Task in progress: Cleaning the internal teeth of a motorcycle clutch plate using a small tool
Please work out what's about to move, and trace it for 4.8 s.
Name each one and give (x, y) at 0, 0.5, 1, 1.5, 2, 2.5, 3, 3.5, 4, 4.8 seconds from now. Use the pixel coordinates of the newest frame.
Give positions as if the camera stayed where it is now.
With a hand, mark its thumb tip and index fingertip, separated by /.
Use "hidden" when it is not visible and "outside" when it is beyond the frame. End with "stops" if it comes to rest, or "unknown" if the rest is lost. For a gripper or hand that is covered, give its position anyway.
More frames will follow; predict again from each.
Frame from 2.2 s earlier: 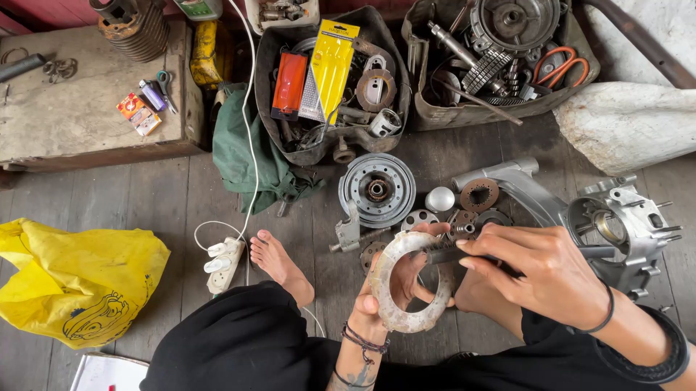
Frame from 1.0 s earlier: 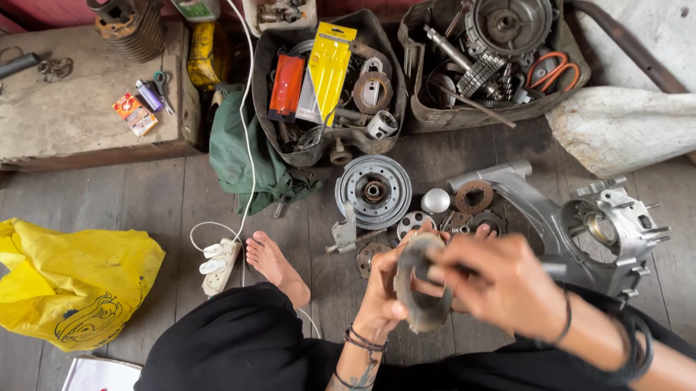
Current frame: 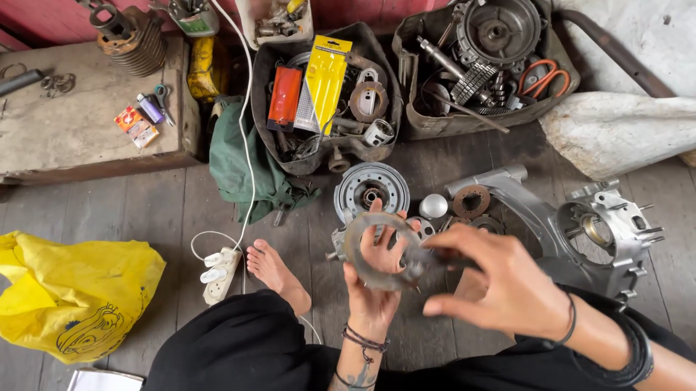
steel clutch ring with outer tabs: (383, 251) (430, 268) (424, 280) (416, 264) (419, 266) (424, 266) (373, 245) (378, 254) (373, 253) (399, 260)
small dark wire brush: (462, 258) (494, 222) (481, 227) (480, 231) (455, 266) (459, 249) (448, 283) (460, 268) (461, 257) (448, 300)
left hand: (347, 267)/(382, 210) (365, 245)/(430, 227) (378, 302)/(449, 251) (391, 295)/(410, 208) (392, 296)/(424, 239) (415, 299)/(426, 229) (367, 283)/(354, 207) (368, 302)/(358, 212) (362, 297)/(348, 211) (404, 327)/(380, 220)
right hand: (425, 313)/(426, 249) (458, 236)/(472, 247) (447, 243)/(453, 252) (460, 226)/(458, 211) (428, 264)/(424, 263) (430, 243)/(439, 253) (422, 285)/(440, 290) (429, 271)/(439, 274) (429, 260)/(442, 261) (424, 305)/(429, 304)

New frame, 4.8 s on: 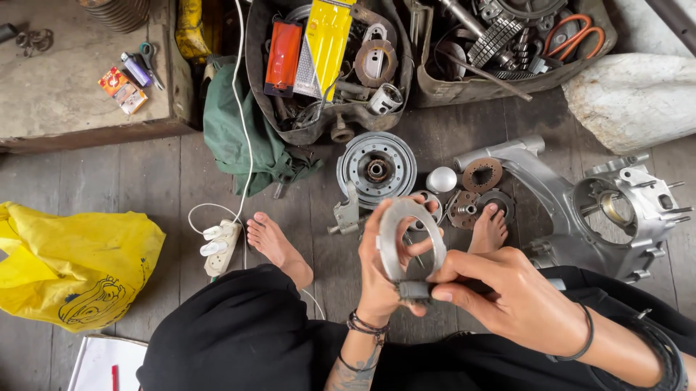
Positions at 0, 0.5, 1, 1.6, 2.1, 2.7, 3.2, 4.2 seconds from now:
steel clutch ring with outer tabs: (411, 245) (430, 275) (424, 268) (418, 259) (378, 241) (411, 268) (391, 263) (390, 276)
small dark wire brush: (462, 288) (475, 247) (467, 277) (457, 268) (468, 262) (481, 234) (483, 251) (484, 287)
left hand: (415, 317)/(390, 201) (423, 341)/(406, 216) (405, 329)/(423, 208) (417, 238)/(425, 203) (356, 287)/(359, 192) (411, 334)/(385, 223) (391, 332)/(364, 219) (361, 340)/(370, 229)
right hand: (436, 293)/(442, 291) (443, 245)/(450, 247) (434, 282)/(446, 280) (423, 273)/(433, 272) (442, 266)/(462, 265) (452, 231)/(465, 235) (453, 250)/(468, 249) (450, 297)/(450, 284)

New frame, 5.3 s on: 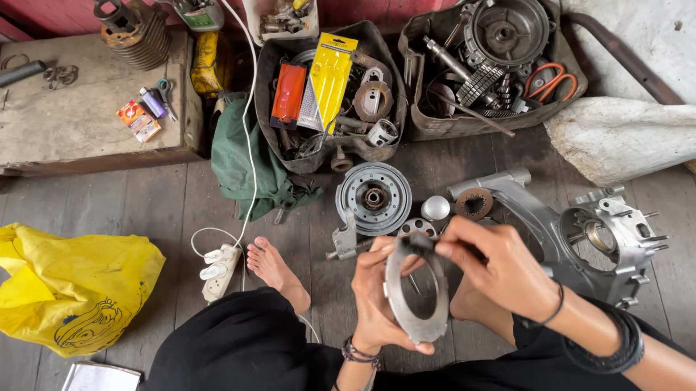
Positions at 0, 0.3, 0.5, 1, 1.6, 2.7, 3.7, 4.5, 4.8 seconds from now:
steel clutch ring with outer tabs: (416, 289) (423, 291) (420, 289) (426, 291) (428, 298) (423, 298) (385, 258) (439, 284) (435, 298)
small dark wire brush: (464, 255) (473, 247) (466, 263) (464, 280) (471, 265) (471, 262) (475, 270) (502, 240) (493, 248)
left hand: (429, 348)/(394, 249) (428, 351)/(402, 249) (422, 347)/(395, 251) (432, 352)/(398, 258) (431, 360)/(409, 260) (428, 364)/(424, 251) (369, 298)/(374, 215) (388, 287)/(459, 257) (383, 321)/(468, 260)
right hand: (438, 248)/(452, 255) (443, 243)/(452, 249) (435, 262)/(447, 267) (438, 280)/(447, 286) (444, 264)/(454, 270) (451, 260)/(459, 266) (441, 296)/(454, 271) (473, 257)/(479, 271) (459, 262)/(478, 279)

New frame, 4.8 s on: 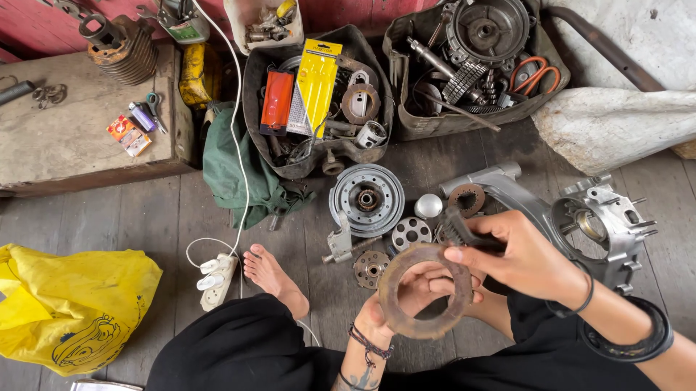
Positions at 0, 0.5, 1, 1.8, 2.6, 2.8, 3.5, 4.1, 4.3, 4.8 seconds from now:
steel clutch ring with outer tabs: (425, 291) (428, 285) (424, 284) (377, 259) (367, 275) (366, 276) (400, 266) (419, 285) (419, 291) (384, 283)
small dark wire brush: (478, 239) (482, 227) (475, 263) (450, 229) (461, 262) (453, 298) (450, 289) (464, 252) (464, 264) (481, 222)
left hand: (375, 316)/(456, 253) (401, 320)/(449, 251) (414, 324)/(445, 248) (360, 234)/(355, 217) (382, 344)/(342, 229) (381, 347)/(343, 229) (410, 329)/(394, 216) (408, 336)/(438, 260) (405, 347)/(433, 260) (367, 258)/(389, 223)
right hand: (447, 254)/(466, 270) (454, 246)/(464, 229) (431, 297)/(444, 277) (432, 232)/(434, 222) (432, 268)/(434, 258) (428, 307)/(423, 293) (420, 297)/(422, 289) (430, 253)/(441, 249) (430, 268)/(441, 263) (471, 225)/(477, 218)

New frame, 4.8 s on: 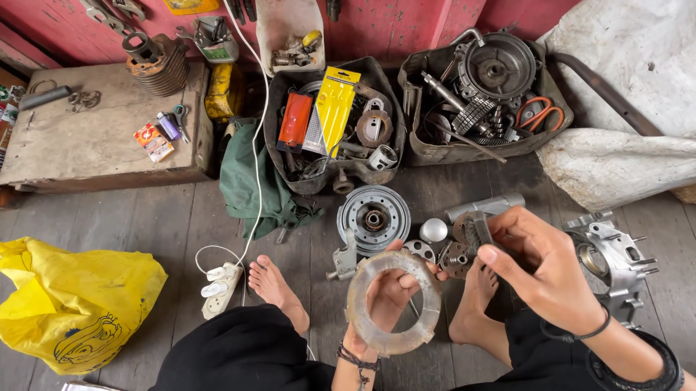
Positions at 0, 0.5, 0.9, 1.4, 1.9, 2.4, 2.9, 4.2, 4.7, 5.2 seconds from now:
steel clutch ring with outer tabs: (394, 302) (391, 298) (415, 294) (430, 305) (431, 305) (427, 310) (424, 306) (431, 312) (437, 318) (432, 310)
small dark wire brush: (492, 248) (483, 256) (479, 299) (454, 315) (451, 321) (451, 314) (480, 254) (487, 272) (481, 309) (469, 301)
left hand: (378, 276)/(401, 242) (346, 343)/(388, 237) (397, 351)/(401, 229) (391, 350)/(417, 233) (389, 390)/(440, 278) (386, 372)/(434, 268) (386, 342)/(432, 248) (413, 388)/(455, 312) (422, 384)/(448, 282) (422, 377)/(432, 265)
right hand: (482, 250)/(487, 244) (456, 271)/(463, 252) (431, 365)/(437, 251) (430, 355)/(424, 264) (431, 355)/(422, 274) (434, 387)/(427, 267) (498, 256)/(469, 228) (459, 275)/(461, 266) (447, 320)/(450, 308) (434, 303)/(439, 303)

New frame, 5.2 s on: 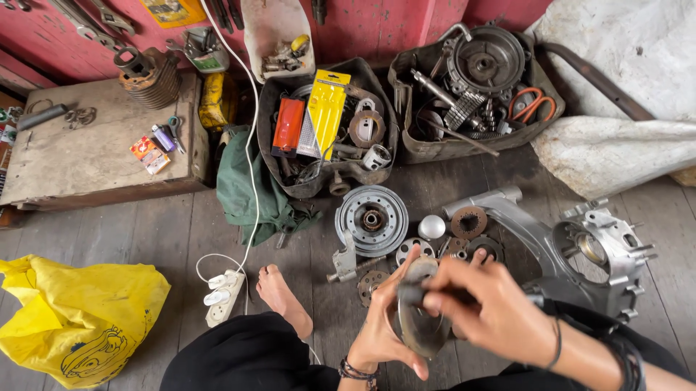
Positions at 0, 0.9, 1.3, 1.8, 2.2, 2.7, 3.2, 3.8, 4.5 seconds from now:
steel clutch ring with outer tabs: (424, 307) (393, 271) (415, 309) (404, 307) (405, 305) (405, 305) (405, 305) (405, 305) hidden
small dark wire brush: (462, 296) (501, 262) (519, 269) (530, 278) (564, 261) (584, 251) (577, 250) (567, 221) (485, 250)
rusty clutch plate with internal teeth: (469, 222) (469, 222) (469, 222) (469, 222) (469, 222) (469, 222) (467, 218) (499, 221) (420, 333)
left hand: (417, 374)/(425, 262) (416, 289)/(378, 244) (409, 316)/(428, 288) (410, 327)/(420, 288) (430, 303)/(434, 293) (447, 242)/(448, 243) (450, 241)/(443, 242) (442, 255)/(458, 237) (392, 357)/(407, 257)
right hand: (428, 300)/(433, 300) (493, 272)/(495, 247) (509, 277)/(513, 256) (518, 287)/(524, 267) (549, 264)/(551, 243) (567, 255)/(562, 234) (562, 251)/(557, 233) (537, 224)/(549, 193) (449, 270)/(437, 239)

